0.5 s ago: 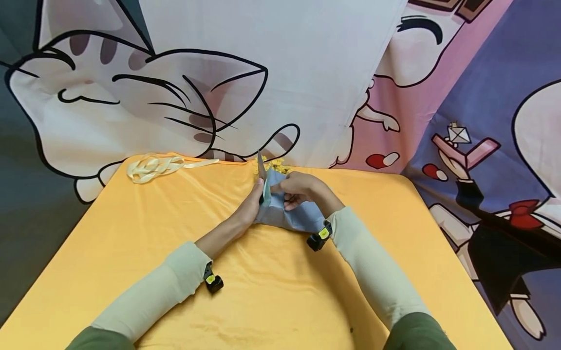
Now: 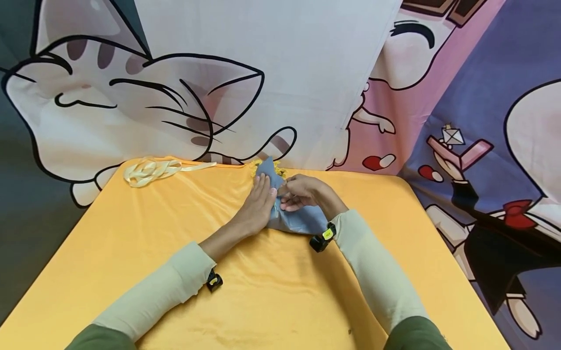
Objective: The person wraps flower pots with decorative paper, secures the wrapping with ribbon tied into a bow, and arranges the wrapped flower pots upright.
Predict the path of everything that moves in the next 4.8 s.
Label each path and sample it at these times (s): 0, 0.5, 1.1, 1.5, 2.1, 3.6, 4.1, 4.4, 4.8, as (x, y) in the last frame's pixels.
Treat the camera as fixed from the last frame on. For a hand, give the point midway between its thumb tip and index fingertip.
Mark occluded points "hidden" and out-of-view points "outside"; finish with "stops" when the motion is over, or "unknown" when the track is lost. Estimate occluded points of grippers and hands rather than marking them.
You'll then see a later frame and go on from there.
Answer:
blue wrapping paper: (282, 214) (280, 205) (280, 206) (287, 205) (291, 205) (280, 196) (281, 198) (277, 197) (277, 195)
left hand: (271, 183) (280, 188) (277, 191) (277, 191) stops

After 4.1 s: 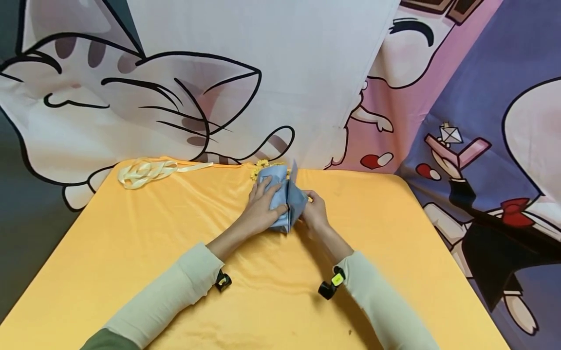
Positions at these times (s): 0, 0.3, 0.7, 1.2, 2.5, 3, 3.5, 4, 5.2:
blue wrapping paper: (280, 198) (275, 197) (275, 196) (277, 196) (266, 196) stops
left hand: (282, 194) (281, 193) (279, 194) (280, 190) (268, 188) (266, 187) (262, 184) (260, 184) (262, 206)
right hand: (293, 194) (287, 183) unknown

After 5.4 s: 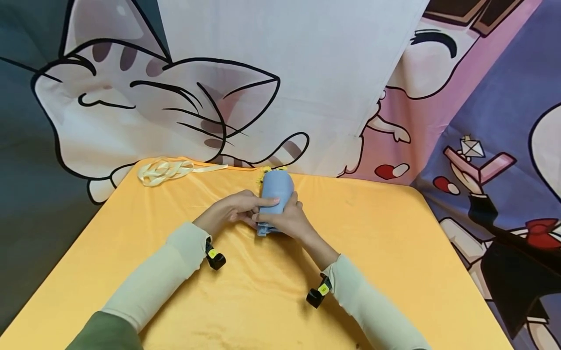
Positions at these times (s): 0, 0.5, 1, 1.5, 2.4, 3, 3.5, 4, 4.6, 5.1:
cream ribbon: (167, 172) (167, 172) (168, 171) (167, 172) (193, 180) (195, 180) (204, 179) (210, 168) (252, 177) (254, 184)
left hand: (272, 210) (273, 217) (224, 173) (217, 164) (264, 176) (275, 212) stops
right hand: (276, 201) (279, 206) (279, 206) (279, 206) (279, 206) (277, 204) (296, 178) (302, 152) (365, 185) (389, 197)

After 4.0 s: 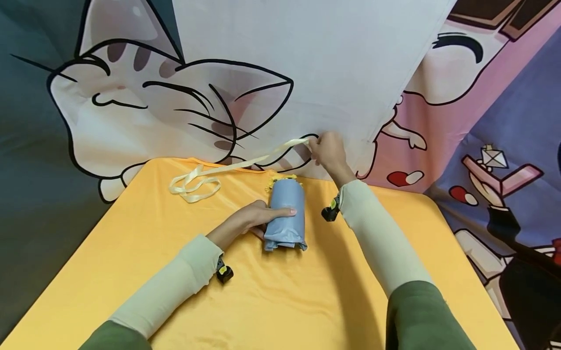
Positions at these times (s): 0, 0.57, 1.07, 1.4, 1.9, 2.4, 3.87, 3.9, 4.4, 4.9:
cream ribbon: (219, 170) (261, 180) (263, 187) stops
right hand: (313, 156) (378, 191) (402, 204) (315, 207) (281, 219) stops

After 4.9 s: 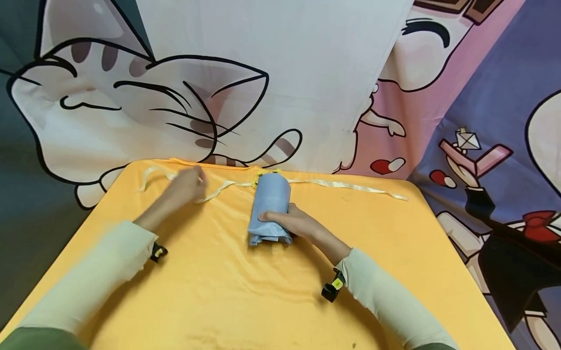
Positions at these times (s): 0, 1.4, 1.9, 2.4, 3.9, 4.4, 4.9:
cream ribbon: (249, 185) (249, 185) (249, 185) (253, 185) (250, 201) (292, 197) (292, 197)
left hand: (206, 187) (269, 218) (251, 188) (253, 186) (248, 205) (252, 200) (265, 218)

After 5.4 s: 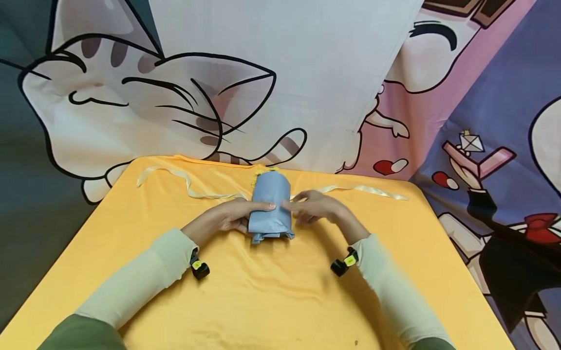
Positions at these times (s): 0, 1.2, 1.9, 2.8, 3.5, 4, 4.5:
cream ribbon: (295, 198) (300, 207) (246, 196) stops
left hand: (269, 213) (270, 217) (270, 214) (269, 216) (259, 208) (179, 178) (212, 152)
right hand: (287, 206) (332, 216) (292, 206) (271, 217) stops

